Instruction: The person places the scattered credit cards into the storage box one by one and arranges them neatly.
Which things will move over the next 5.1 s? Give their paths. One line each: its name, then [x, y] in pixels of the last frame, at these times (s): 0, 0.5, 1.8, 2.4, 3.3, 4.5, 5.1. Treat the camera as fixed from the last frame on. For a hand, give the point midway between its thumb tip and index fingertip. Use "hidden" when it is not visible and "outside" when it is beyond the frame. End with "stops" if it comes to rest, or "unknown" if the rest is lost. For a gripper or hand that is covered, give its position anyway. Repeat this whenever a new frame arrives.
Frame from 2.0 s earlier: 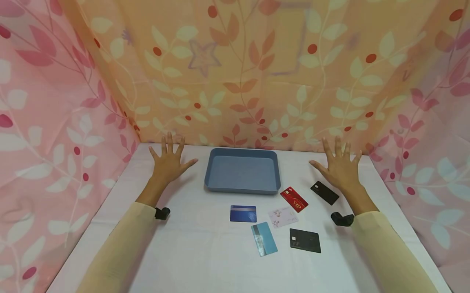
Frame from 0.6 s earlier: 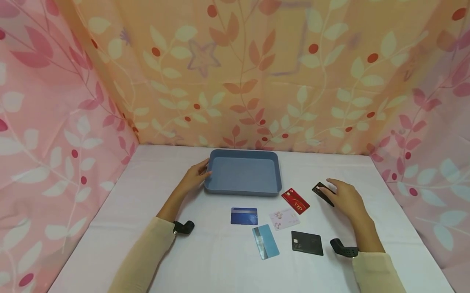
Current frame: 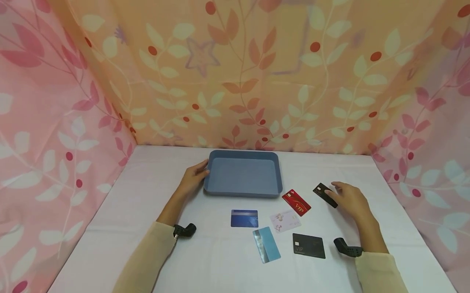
black credit card: [326, 195] [326, 195] [327, 195] [328, 196] [332, 192] [305, 181] [293, 175]
right hand: [330, 189] [331, 195] [332, 200] [335, 198] [339, 188] [314, 175] [302, 169]

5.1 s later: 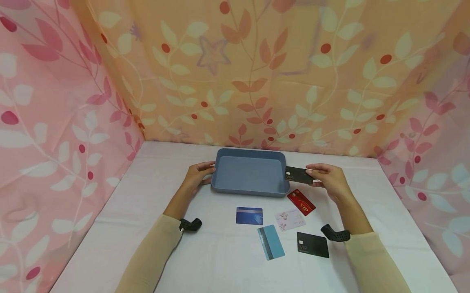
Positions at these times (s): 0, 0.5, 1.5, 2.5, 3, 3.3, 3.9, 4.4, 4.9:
black credit card: [299, 175] [288, 170] [268, 166] [248, 164] [242, 162] [239, 162] [235, 163] [232, 162] [230, 162]
right hand: [308, 168] [296, 163] [275, 159] [255, 157] [248, 156] [245, 156] [241, 158] stops

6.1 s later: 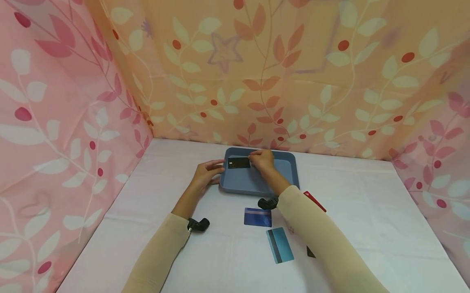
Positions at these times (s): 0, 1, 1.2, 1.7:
right hand: [249, 156] [255, 166] [258, 172] [279, 187]

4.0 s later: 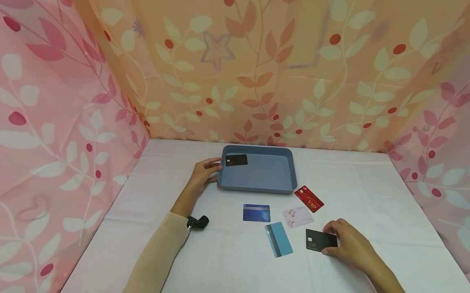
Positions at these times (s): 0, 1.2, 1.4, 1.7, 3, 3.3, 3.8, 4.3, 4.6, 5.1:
black credit card: [322, 241] [326, 242] [326, 240] [330, 226] [311, 191] [308, 183] [300, 173] [291, 167] [285, 164] [274, 161]
right hand: [324, 246] [331, 246] [332, 243] [339, 228] [321, 193] [319, 184] [311, 172] [302, 166] [296, 161] [284, 159]

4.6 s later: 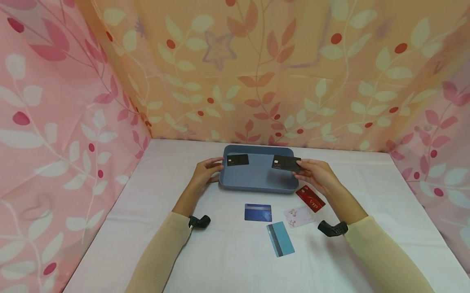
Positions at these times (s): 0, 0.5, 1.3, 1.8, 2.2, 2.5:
black credit card: [286, 164] [276, 161] [265, 158] stops
right hand: [298, 161] [285, 159] [273, 155] stops

